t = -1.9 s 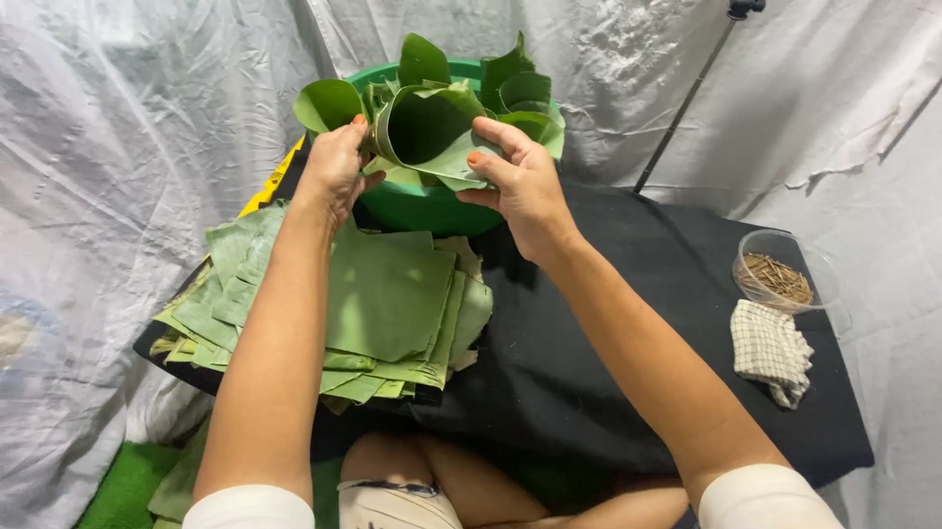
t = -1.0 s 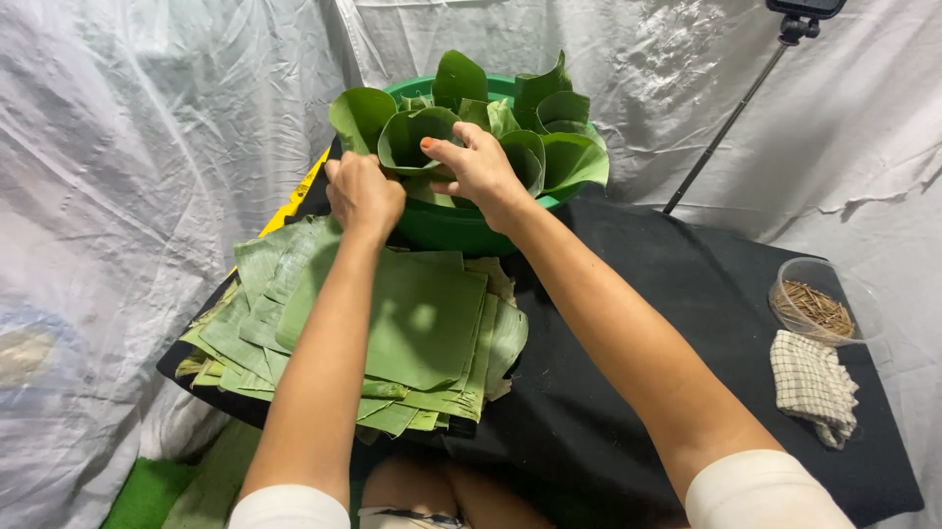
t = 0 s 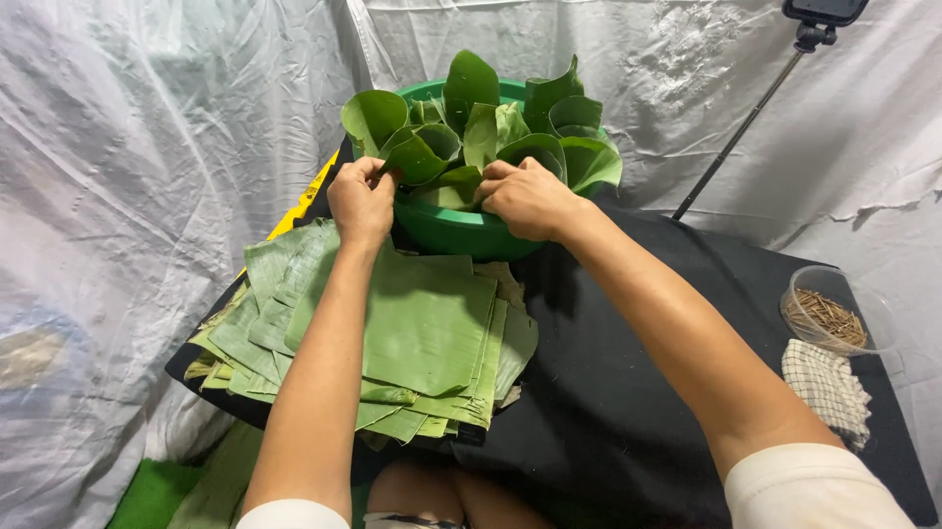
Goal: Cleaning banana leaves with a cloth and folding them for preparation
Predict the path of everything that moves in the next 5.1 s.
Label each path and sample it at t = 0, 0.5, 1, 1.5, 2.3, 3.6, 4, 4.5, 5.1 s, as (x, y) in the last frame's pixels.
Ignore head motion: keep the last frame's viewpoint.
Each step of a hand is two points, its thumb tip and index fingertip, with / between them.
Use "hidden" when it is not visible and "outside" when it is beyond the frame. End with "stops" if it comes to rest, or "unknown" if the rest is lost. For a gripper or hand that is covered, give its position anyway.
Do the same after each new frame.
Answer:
green plastic basin: (477, 179) (477, 179) (478, 179) (476, 178) (455, 156) (468, 166) (482, 153) (480, 169) (480, 169)
rolled banana leaf cone: (421, 153) (398, 73) stops
left hand: (394, 174)/(393, 174) (402, 197)/(407, 184) (418, 220)/(365, 173) (463, 219)/(435, 217) (403, 192)/(369, 182) (387, 184)/(369, 167) (393, 170)/(372, 147) (317, 264)/(312, 241) (339, 316)/(317, 293)
right hand: (508, 205)/(500, 215) (529, 207)/(513, 210) (532, 227)/(532, 198) (591, 177)/(597, 180) (480, 199)/(491, 204) (519, 182)/(527, 161) (540, 196)/(549, 163) (472, 308)/(475, 266) (467, 336)/(485, 268)

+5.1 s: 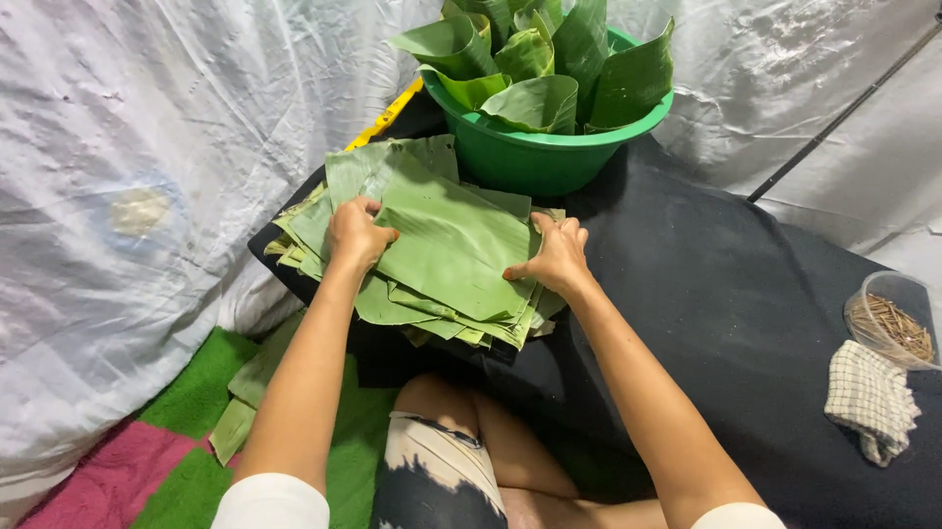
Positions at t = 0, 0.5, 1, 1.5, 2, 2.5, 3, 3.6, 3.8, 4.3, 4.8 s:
light green banana leaf sheet with split edge: (449, 240) (456, 245) (465, 248) (510, 240) (653, 258) (723, 313) (714, 329) (727, 332) (729, 331) (740, 333) (740, 333)
left hand: (395, 238)/(379, 215) (377, 210)/(371, 187) (375, 225)/(374, 200) (412, 223)/(410, 196) (537, 234)/(547, 201) (616, 289)/(626, 264) (610, 309)/(617, 286) (631, 321)/(635, 292) (633, 320)/(635, 291) (615, 309)/(623, 288) (557, 269)/(562, 250)
right hand: (506, 276)/(534, 218) (550, 233)/(555, 229) (529, 260)/(547, 250) (578, 242)/(590, 230) (725, 260)/(734, 260) (811, 317)/(818, 316) (797, 333)/(813, 319) (804, 346)/(825, 319) (775, 343)/(793, 319) (689, 362)/(690, 347) (661, 376)/(656, 374)

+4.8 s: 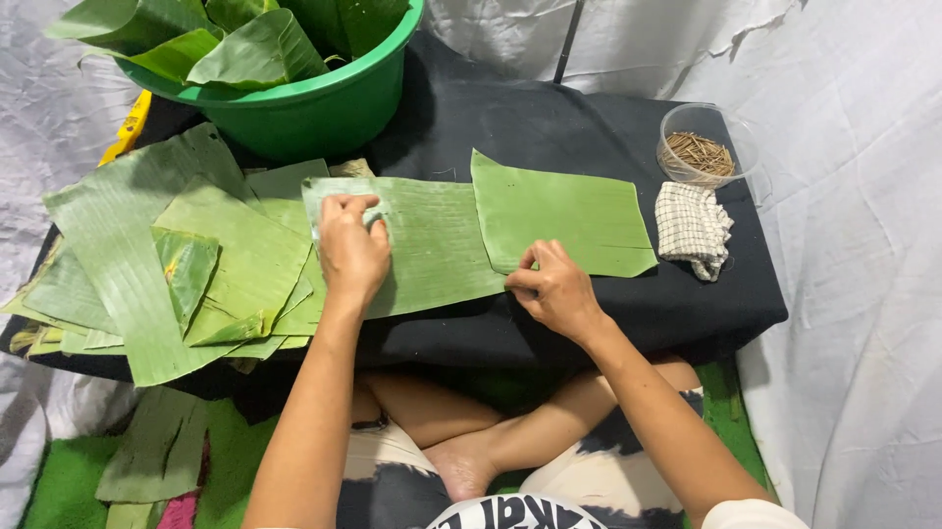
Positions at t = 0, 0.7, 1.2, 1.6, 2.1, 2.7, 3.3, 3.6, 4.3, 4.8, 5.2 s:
light green banana leaf sheet with split edge: (561, 219) (561, 219) (561, 219) (561, 219) (558, 214) (563, 215) (544, 211) stops
wide pale banana leaf sheet: (415, 245) (331, 240) (256, 253) (230, 248) stops
white checkered cloth: (692, 228) (692, 228) (692, 228) (692, 228) (692, 228) (692, 208) (523, 192) (562, 191) (551, 178) (523, 214) (544, 208)
left hand: (380, 227)/(377, 206) (228, 246)/(239, 214) (204, 230)/(189, 209) (261, 217)/(252, 189) (489, 220)/(479, 189) (485, 205)/(486, 198) (467, 212)/(473, 204) stops
right hand: (517, 287)/(510, 288) (474, 266)/(471, 253) (380, 274)/(374, 245) (399, 262)/(390, 239) (589, 224)/(589, 197) (680, 229)/(680, 200) (506, 208)/(499, 186) (547, 209)/(539, 189) (547, 197)/(532, 175) (510, 243)/(502, 219) (540, 233)/(530, 215)

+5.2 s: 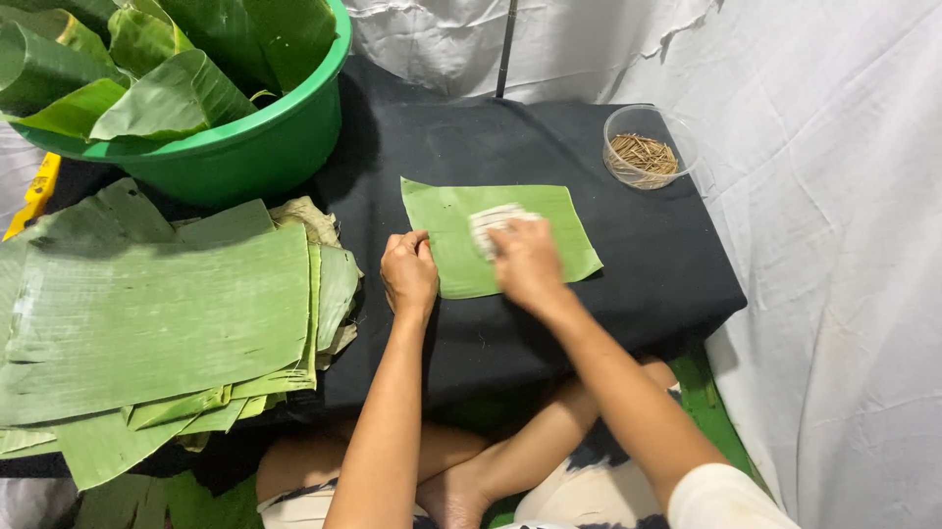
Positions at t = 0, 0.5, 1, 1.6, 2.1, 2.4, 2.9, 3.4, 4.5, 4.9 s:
white checkered cloth: (505, 232) (552, 224) (491, 203) (509, 213) (510, 231) (510, 231) (510, 231) (528, 225) (474, 213) (415, 210)
left hand: (424, 246)/(428, 237) (423, 247)/(427, 238) (424, 249)/(428, 239) (424, 250)/(429, 241) (425, 249)/(428, 241) (425, 250)/(429, 241) (456, 232)/(454, 222) (556, 248)/(545, 213) (500, 231)/(492, 201) (437, 222)/(430, 198)
right hand: (504, 256)/(491, 239) (548, 244)/(538, 223) (488, 224)/(470, 204) (506, 235)/(486, 217) (541, 208)/(530, 192) (575, 205)/(579, 188) (568, 211)/(569, 190) stops

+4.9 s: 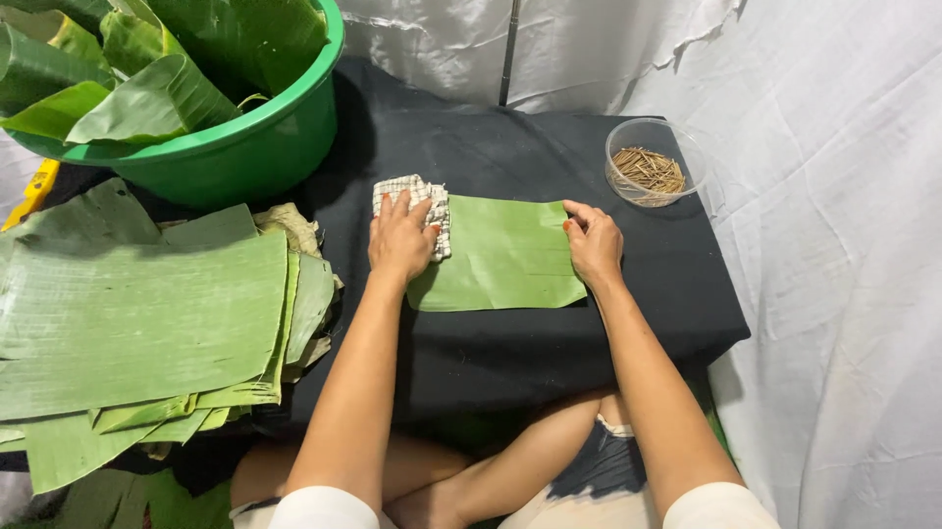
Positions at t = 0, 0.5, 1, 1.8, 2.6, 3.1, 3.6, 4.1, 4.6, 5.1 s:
light green banana leaf sheet with split edge: (493, 251) (489, 252) (491, 251) (491, 253) (486, 252) (485, 252) (484, 247) (473, 221) (483, 241) (478, 242)
white checkered cloth: (412, 216) (503, 243) (428, 253) (452, 264) (478, 256) (629, 256) (630, 259) (630, 259) (617, 245) (501, 241)
left hand: (433, 229)/(428, 204) (525, 266)/(525, 237) (454, 270)/(450, 240) (411, 253)/(414, 225) (398, 255)/(403, 258) (400, 241)/(380, 228) (403, 233)/(406, 224) (389, 223)/(400, 208) (398, 258)/(408, 233) (402, 259)/(408, 235)
right hand: (566, 228)/(563, 206) (566, 228)/(563, 208) (567, 227)/(562, 208) (567, 228)/(563, 209) (485, 280)/(476, 249) (592, 235)/(580, 218) (555, 217)/(557, 202) (581, 242)/(568, 232) (604, 262)/(617, 231) (513, 264)/(489, 248)

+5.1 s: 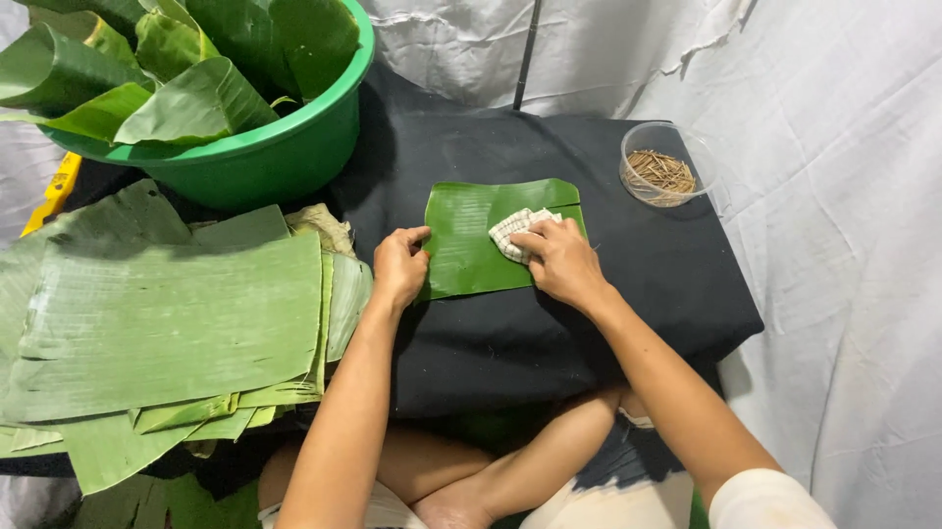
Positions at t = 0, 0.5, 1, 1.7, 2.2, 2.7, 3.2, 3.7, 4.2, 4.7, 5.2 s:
white checkered cloth: (525, 237) (496, 218) (547, 200) (576, 245) (493, 203) (503, 212) (570, 208) (519, 231) (519, 231) (518, 223) (468, 223)
left hand: (426, 256)/(430, 232) (429, 257)/(433, 235) (425, 258)/(429, 236) (426, 259)/(431, 236) (426, 261)/(430, 237) (427, 261)/(430, 237) (427, 262)/(431, 238) (427, 263)/(433, 239) (429, 258)/(435, 239) (558, 266)/(556, 226) (504, 259)/(506, 225)
right hand: (537, 259)/(512, 244) (505, 239)/(488, 225) (548, 216)/(529, 203) (585, 261)/(559, 258) (495, 214)/(476, 207) (514, 234)/(490, 220) (571, 227)/(557, 209) (597, 221)/(596, 204) (580, 234)/(582, 221) (582, 236)/(587, 219) (585, 234)/(589, 217)

